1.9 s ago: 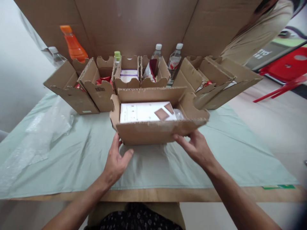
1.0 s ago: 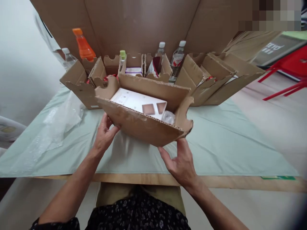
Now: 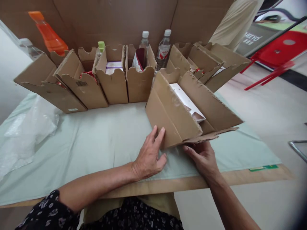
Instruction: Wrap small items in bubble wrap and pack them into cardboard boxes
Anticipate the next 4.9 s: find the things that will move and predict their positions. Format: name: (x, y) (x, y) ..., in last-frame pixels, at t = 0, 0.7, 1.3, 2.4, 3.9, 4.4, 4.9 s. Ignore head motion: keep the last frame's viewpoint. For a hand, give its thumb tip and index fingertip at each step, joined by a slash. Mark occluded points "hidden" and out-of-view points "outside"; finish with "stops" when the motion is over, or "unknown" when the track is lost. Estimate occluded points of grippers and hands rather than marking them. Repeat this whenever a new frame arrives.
cardboard box with white carton: (185, 110) (179, 99) (178, 94) (170, 75) (165, 75) stops
cardboard box with red and white pouch: (141, 75) (141, 75) (141, 75) (141, 75) (141, 75) (178, 129) (150, 113)
left hand: (163, 157)/(164, 129) (157, 145)/(158, 117) (158, 146)/(158, 117) (157, 145)/(164, 134) (157, 143)/(163, 135) (134, 159)/(141, 148) (119, 140)/(119, 130)
right hand: (184, 145)/(189, 138) (176, 130)/(185, 126) (176, 124)/(185, 120) (161, 114)/(164, 99) (145, 81)/(142, 80) (232, 147)/(241, 127) (162, 135)/(164, 130)

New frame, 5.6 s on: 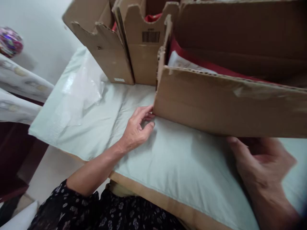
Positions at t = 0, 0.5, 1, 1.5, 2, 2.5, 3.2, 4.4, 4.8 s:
cardboard box with red and white pouch: (230, 80) (233, 80) (235, 80) (235, 87) stops
bubble wrap sheet: (79, 93) (79, 93) (57, 79) (151, 150) (150, 156) (166, 188) (206, 184) (193, 178) (187, 173)
left hand: (152, 123)/(156, 106) (103, 106)/(100, 95) (83, 119)/(74, 104) (198, 228)/(206, 193) (135, 164)/(139, 157) (127, 164)/(125, 145) (161, 156)/(161, 149) (164, 171)/(168, 149) (178, 169)/(185, 150)

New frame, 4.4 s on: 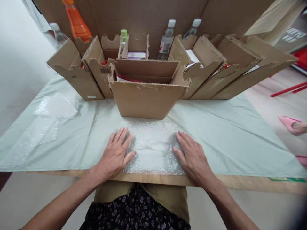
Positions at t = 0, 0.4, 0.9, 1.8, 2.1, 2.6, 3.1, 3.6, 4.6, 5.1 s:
bubble wrap sheet: (153, 147) (150, 146) (153, 134) (149, 143) (155, 144) (155, 145) (155, 141) (150, 143) (151, 155) (148, 158)
left hand: (134, 150)/(134, 134) (145, 148)/(146, 133) (143, 144)/(146, 133) (139, 167)/(145, 149) (126, 160)/(134, 151) (129, 144)/(129, 141) (128, 132)/(129, 125) (122, 137)/(121, 138) (123, 129)/(124, 129) (128, 131)/(128, 131)
right hand: (172, 147)/(171, 133) (156, 141)/(153, 130) (162, 137)/(159, 132) (188, 165)/(176, 154) (187, 159)/(181, 157) (183, 159)/(183, 152) (181, 150)/(181, 148) (175, 145)/(177, 145) (176, 169)/(172, 151) (170, 180)/(164, 162)

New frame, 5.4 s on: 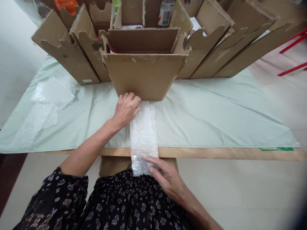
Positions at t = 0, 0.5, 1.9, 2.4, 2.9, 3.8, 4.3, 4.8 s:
cardboard box with red and white pouch: (143, 65) (143, 65) (143, 65) (143, 65) (143, 65) (143, 65) (143, 65) (148, 61)
bubble wrap sheet: (144, 137) (141, 132) (140, 127) (140, 128) (140, 128) (157, 142) (151, 91) (146, 43)
left hand: (136, 106)/(138, 103) (132, 146)/(139, 130) (130, 137)/(134, 129) (133, 138)/(136, 130) (132, 130)/(130, 120) (148, 145)/(154, 121) (134, 58)/(133, 40) (141, 60)/(132, 65)
right hand: (151, 167)/(142, 158) (151, 159)/(142, 145) (151, 137)/(146, 133) (146, 137)/(141, 135) (147, 134)/(143, 130) (155, 149)/(151, 141) unknown

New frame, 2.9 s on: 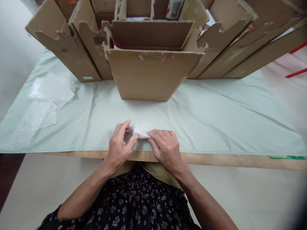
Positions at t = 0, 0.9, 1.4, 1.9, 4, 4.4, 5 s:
cardboard box with red and white pouch: (151, 61) (151, 61) (151, 61) (156, 52) (154, 60) (154, 60) (170, 85)
bubble wrap sheet: (143, 131) (163, 148) (158, 92) (154, 36) hidden (154, 56) (154, 56)
left hand: (135, 133)/(133, 122) (152, 151)/(160, 126) (141, 54)/(141, 32) (149, 56)/(138, 62) (133, 91)/(127, 80) (134, 94)/(126, 80) (139, 120)/(132, 107)
right hand: (151, 138)/(147, 134) (161, 158)/(156, 147) unknown

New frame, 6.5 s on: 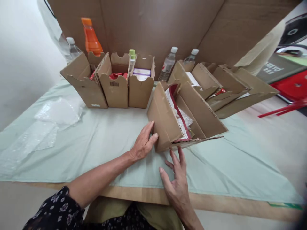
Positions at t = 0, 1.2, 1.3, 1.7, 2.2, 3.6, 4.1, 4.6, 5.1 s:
cardboard box with red and white pouch: (178, 117) (163, 86) (163, 85) stops
cardboard box with purple and white packs: (141, 81) (141, 81) (141, 81) (141, 81) (141, 81) hidden hidden (158, 106) (158, 106)
bubble wrap sheet: (58, 112) (58, 112) (58, 112) (58, 112) (58, 112) (58, 112) (57, 110) (67, 124) (183, 189)
left hand: (157, 135)/(154, 122) (155, 130)/(154, 120) (155, 131)/(153, 120) (156, 133)/(157, 125) (156, 142)/(160, 141) (121, 143)/(117, 127) (79, 121)/(72, 113) (53, 131)/(50, 108) (173, 220)/(168, 158)
right hand: (162, 167)/(171, 149) (151, 124)/(150, 114) (151, 122)/(151, 109) (155, 120)/(153, 113) (144, 88)/(140, 82) unknown

